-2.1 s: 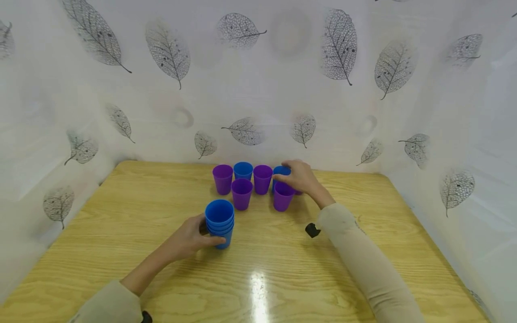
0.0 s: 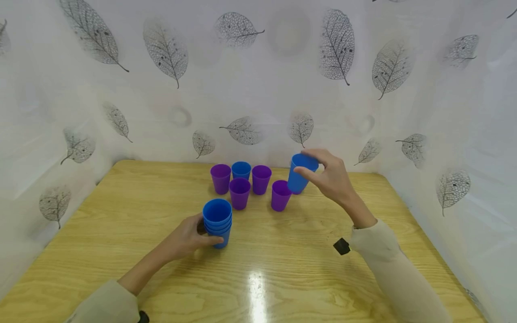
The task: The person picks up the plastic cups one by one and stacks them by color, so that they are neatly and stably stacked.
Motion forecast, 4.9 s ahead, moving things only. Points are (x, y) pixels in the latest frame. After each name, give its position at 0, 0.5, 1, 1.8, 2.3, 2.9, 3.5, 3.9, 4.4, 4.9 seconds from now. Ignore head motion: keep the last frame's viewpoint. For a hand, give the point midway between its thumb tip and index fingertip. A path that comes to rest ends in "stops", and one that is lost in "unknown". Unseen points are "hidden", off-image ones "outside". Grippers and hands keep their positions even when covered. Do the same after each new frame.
blue plastic cup: (301, 173) (301, 183) (290, 189) (268, 190) (253, 187) (233, 187) (216, 193) (216, 198) (217, 208) hidden
right hand: (299, 161) (298, 172) (287, 179) (261, 179) (245, 178) (225, 178) (208, 186) (207, 192) (228, 183) (245, 176)

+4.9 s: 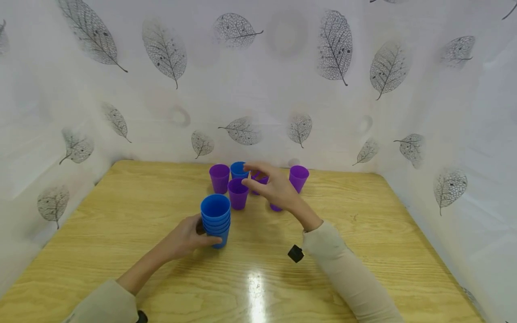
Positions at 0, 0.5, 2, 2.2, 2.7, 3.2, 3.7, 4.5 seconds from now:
blue plastic cup: (238, 170) (238, 170) (238, 170) (238, 170) (240, 169) (239, 169) (243, 164) (252, 148)
right hand: (243, 176) (254, 168) (240, 165) (239, 165) (237, 167) (237, 167) (242, 155) (252, 136)

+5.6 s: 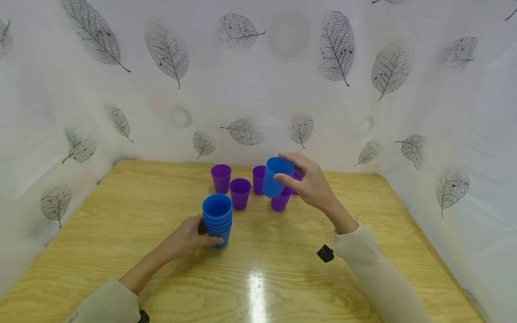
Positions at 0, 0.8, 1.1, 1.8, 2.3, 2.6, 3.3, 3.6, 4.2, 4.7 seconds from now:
blue plastic cup: (277, 177) (279, 201) (272, 203) (241, 188) (225, 184) (221, 187) (218, 192) (215, 202) (216, 202) (207, 199)
right hand: (277, 167) (277, 192) (269, 193) (239, 177) (222, 172) (217, 177) (214, 187) (219, 190) (246, 196) (268, 207)

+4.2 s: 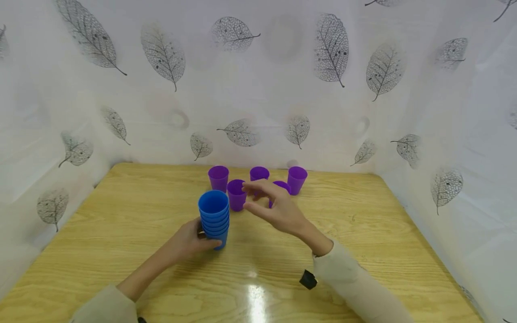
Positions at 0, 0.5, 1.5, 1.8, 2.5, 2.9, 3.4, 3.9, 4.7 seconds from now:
stack of blue plastic cups: (216, 231) (208, 227) (190, 213) (185, 208) (178, 193) (176, 186) (175, 180) stops
blue plastic cup: (214, 217) (206, 214) (187, 198) (181, 193) (173, 177) (171, 170) (170, 164) stops
blue plastic cup: (213, 204) (204, 200) (185, 186) (179, 181) (171, 166) (169, 160) (168, 154) stops
left hand: (218, 231) (209, 228) (192, 213) (187, 207) (177, 193) (175, 186) (174, 180) (171, 181) (194, 180)
right hand: (243, 197) (265, 207) (308, 198) (312, 194) (313, 188) (310, 184) (304, 179) (298, 178) (294, 176)

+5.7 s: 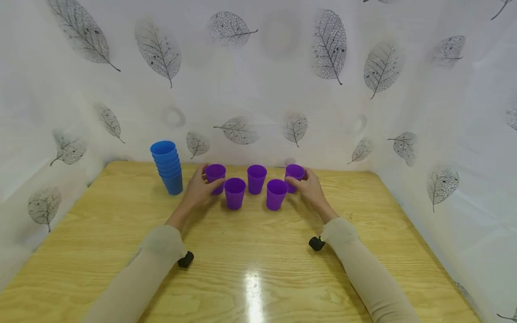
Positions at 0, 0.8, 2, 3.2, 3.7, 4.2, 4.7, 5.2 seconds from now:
purple plastic cup: (216, 179) (212, 181) (206, 194) (207, 213) (228, 217) (254, 210) (276, 201) (295, 199)
purple plastic cup: (294, 179) (299, 184) (306, 207) (299, 226) (297, 227) stops
left hand: (213, 170) (214, 175) (206, 188) (211, 208) (231, 213) (257, 205) (280, 196) (299, 193)
right hand: (291, 174) (295, 180) (303, 206) (295, 226) stops

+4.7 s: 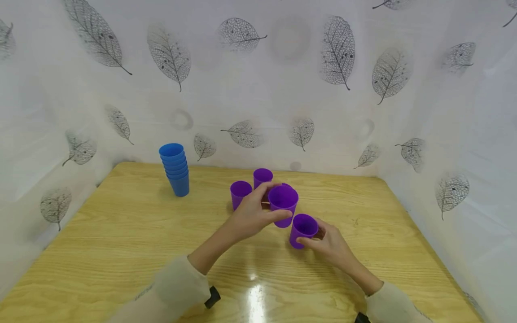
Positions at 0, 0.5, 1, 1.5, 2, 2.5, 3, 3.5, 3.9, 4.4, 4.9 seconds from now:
purple plastic cup: (283, 205) (302, 203) (308, 211) (310, 215) (306, 223) stops
left hand: (287, 200) (306, 197) (312, 205) (312, 211) (297, 205) (277, 196) (277, 194) (280, 193) (283, 191) (283, 191) (280, 195)

